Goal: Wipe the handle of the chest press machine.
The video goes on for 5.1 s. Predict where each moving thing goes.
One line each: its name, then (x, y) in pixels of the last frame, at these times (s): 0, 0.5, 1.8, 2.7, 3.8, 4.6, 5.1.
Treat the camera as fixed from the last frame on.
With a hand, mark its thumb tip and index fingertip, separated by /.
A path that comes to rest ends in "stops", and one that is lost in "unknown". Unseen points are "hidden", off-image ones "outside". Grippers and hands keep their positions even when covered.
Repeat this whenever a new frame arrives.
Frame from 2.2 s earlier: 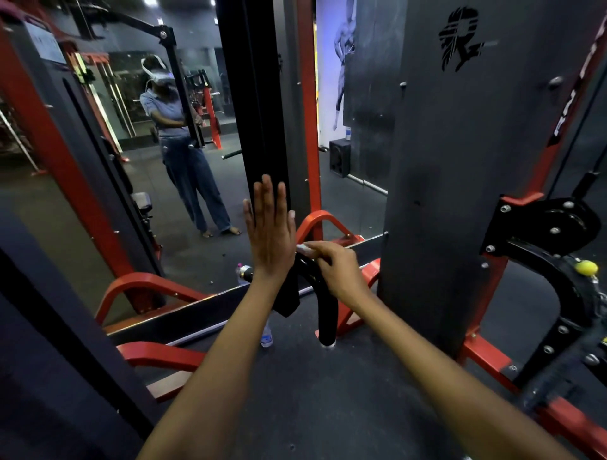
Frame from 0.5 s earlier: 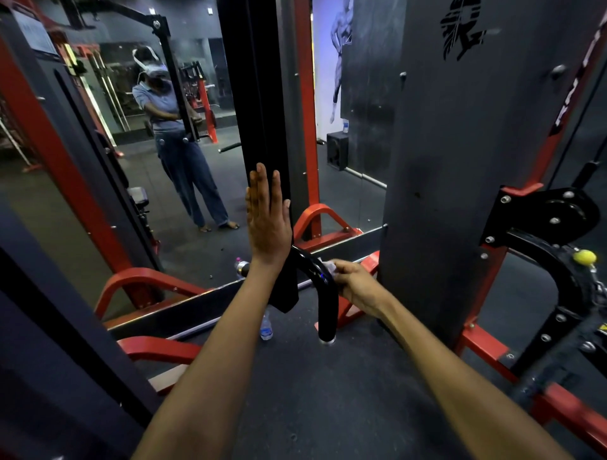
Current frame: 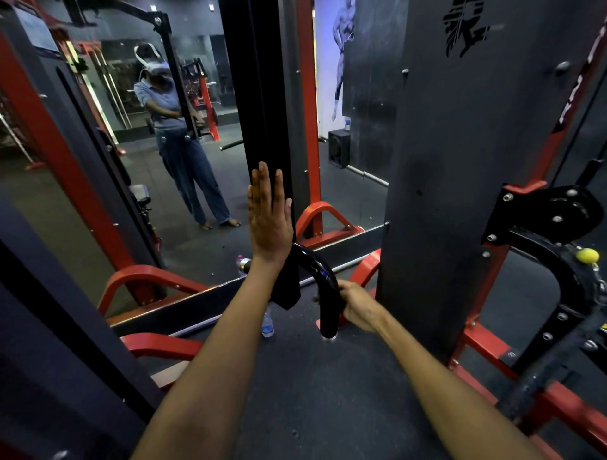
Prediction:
small white wipe: hidden hidden (382, 303) (406, 270) (321, 228) (238, 229) (233, 251)
left hand: (285, 195)/(268, 166) (282, 195)/(267, 166) (302, 273)/(290, 250) (384, 264)/(370, 247) (320, 235)/(306, 231) (254, 238)/(242, 248) (267, 249)/(249, 250)
right hand: (336, 302)/(317, 299) (344, 323)/(324, 317) (401, 302)/(380, 294) (413, 264)/(411, 266) (325, 223)/(323, 226) (236, 225)/(239, 227) (232, 248)/(232, 252)

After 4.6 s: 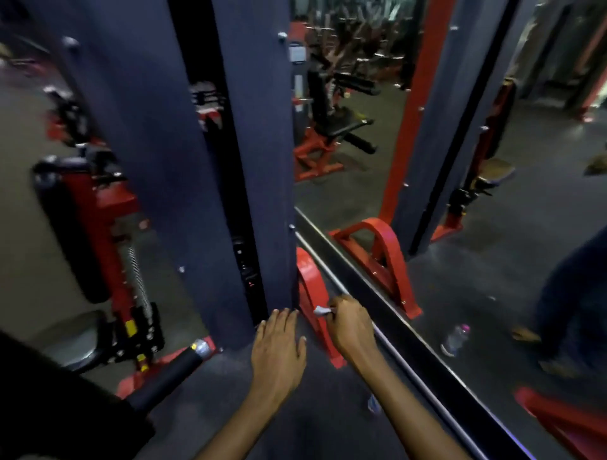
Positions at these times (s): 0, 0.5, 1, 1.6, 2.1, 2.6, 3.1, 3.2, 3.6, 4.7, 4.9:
small white wipe: (322, 310) (235, 321) (157, 384) (179, 356) (176, 352) (173, 348) (170, 345) (185, 335) (169, 339) (177, 354) (179, 357)
left hand: (300, 344)/(294, 330) (251, 377)/(228, 345) (27, 339)/outside (14, 354)/outside (17, 358)/outside (19, 360)/outside (19, 362)/outside (18, 363)/outside (21, 362)/outside (26, 366)/outside (25, 366)/outside
right hand: (324, 304)/(333, 310) (248, 317)/(230, 318) (188, 381)/(158, 388) (193, 345)/(179, 357) (144, 372)/(170, 383) (134, 372)/(168, 379) (175, 339)/(174, 350) (182, 331)/(187, 347) (174, 337)/(168, 354) (166, 396)/(133, 396) (204, 369)/(175, 377)

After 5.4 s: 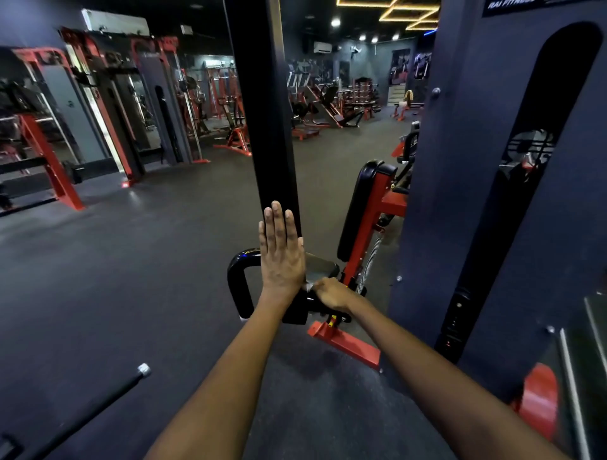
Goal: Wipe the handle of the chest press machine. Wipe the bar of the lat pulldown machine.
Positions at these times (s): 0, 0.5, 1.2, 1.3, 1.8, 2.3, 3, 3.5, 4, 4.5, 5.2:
small white wipe: (309, 285) (328, 292) (358, 302) (359, 305) (355, 315) (307, 293) (322, 288) (393, 285) (432, 284) (401, 254) (327, 216)
left hand: (296, 234)/(278, 205) (296, 238)/(277, 208) (294, 237)/(274, 208) (294, 238)/(273, 210) (294, 238)/(273, 209) (296, 237)/(277, 208) (295, 238)/(279, 210) (304, 246)/(285, 212) (382, 277)/(379, 259) (368, 253)/(356, 245) (314, 220)/(301, 219)
right hand: (312, 287)/(315, 306) (341, 306)/(336, 318) (354, 301)/(350, 304) (354, 303)/(348, 307) (352, 302)/(344, 311) (317, 305)/(312, 301) (324, 284)/(333, 300) (390, 290)/(390, 292) (450, 298)/(439, 289) (412, 263)/(410, 258) (334, 212)/(333, 214)

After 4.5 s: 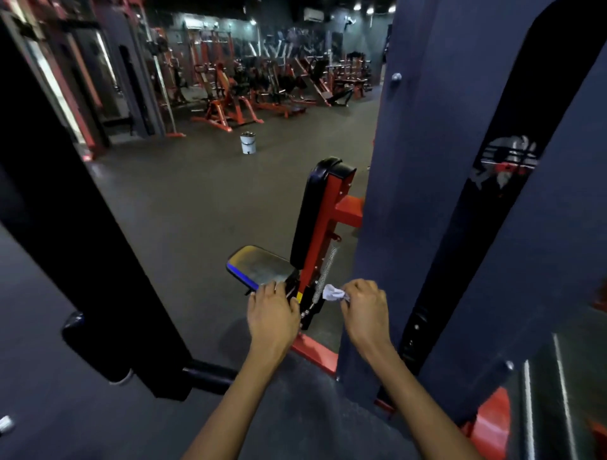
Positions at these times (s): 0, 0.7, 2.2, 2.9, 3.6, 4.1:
small white wipe: (333, 293) (261, 227) outside outside outside hidden
left hand: (290, 292)/(280, 277) (241, 235)/(226, 232) outside outside outside outside
right hand: (345, 306)/(342, 300) (271, 223)/(270, 225) outside outside outside outside

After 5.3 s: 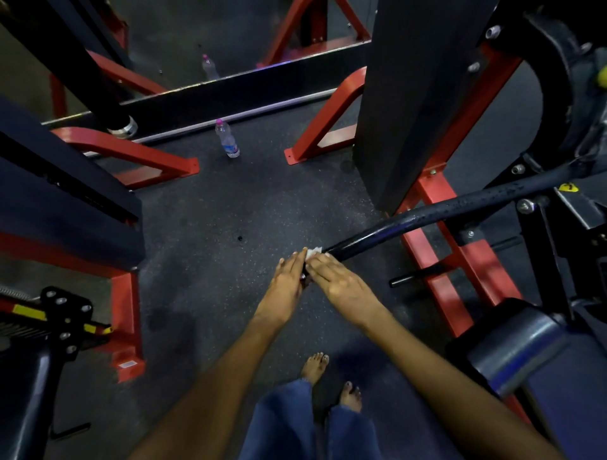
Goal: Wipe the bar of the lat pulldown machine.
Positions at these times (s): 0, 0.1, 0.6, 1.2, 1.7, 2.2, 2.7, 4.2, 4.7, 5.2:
small white wipe: (313, 253) (326, 249) (433, 207) (433, 205) (436, 205) hidden hidden (464, 194) (515, 185) (537, 186)
left hand: (305, 278)/(304, 248) (310, 274)/(306, 244) (357, 256)/(359, 226) (357, 260)/(365, 227) (359, 259)/(366, 224) (359, 258)/(365, 227) (357, 266)/(365, 232) (359, 257)/(367, 225) (425, 228)/(432, 196) (425, 228)/(435, 199)
right hand: (328, 281)/(314, 263) (356, 263)/(342, 246) (448, 227)/(433, 206) (417, 228)/(416, 210) (431, 233)/(427, 213) (413, 226)/(400, 221) (413, 223)/(396, 211) (465, 222)/(455, 197) (515, 212)/(512, 186) (522, 213)/(526, 186)

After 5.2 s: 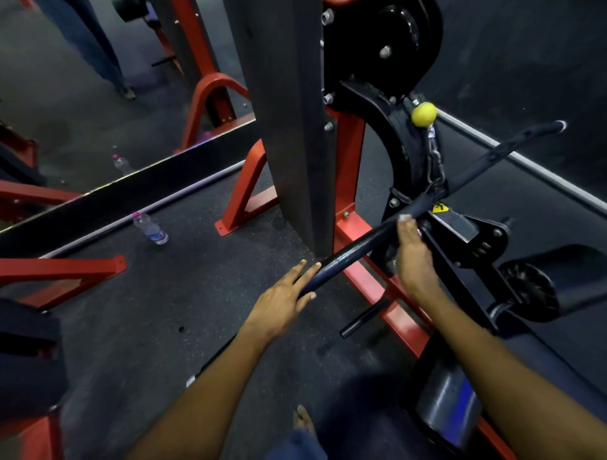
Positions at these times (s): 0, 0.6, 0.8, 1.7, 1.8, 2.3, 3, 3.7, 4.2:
small white wipe: (404, 219) hidden hidden (400, 246) (408, 230) (394, 237) (310, 274) (365, 234) (376, 231)
left hand: (315, 290)/(316, 257) (315, 292)/(316, 259) (316, 292)/(317, 259) (315, 293)/(315, 262) (315, 294)/(315, 263) (314, 295)/(312, 263) (293, 318)/(284, 282) (309, 303)/(306, 266) (370, 252)/(360, 216)
right hand: (402, 247)/(397, 221) (367, 251)/(356, 243) (398, 229)/(387, 217) (400, 258)/(404, 237) (409, 240)/(412, 227) (386, 253)/(388, 236) (335, 297)/(314, 279) (372, 262)/(361, 240) (395, 248)/(381, 230)

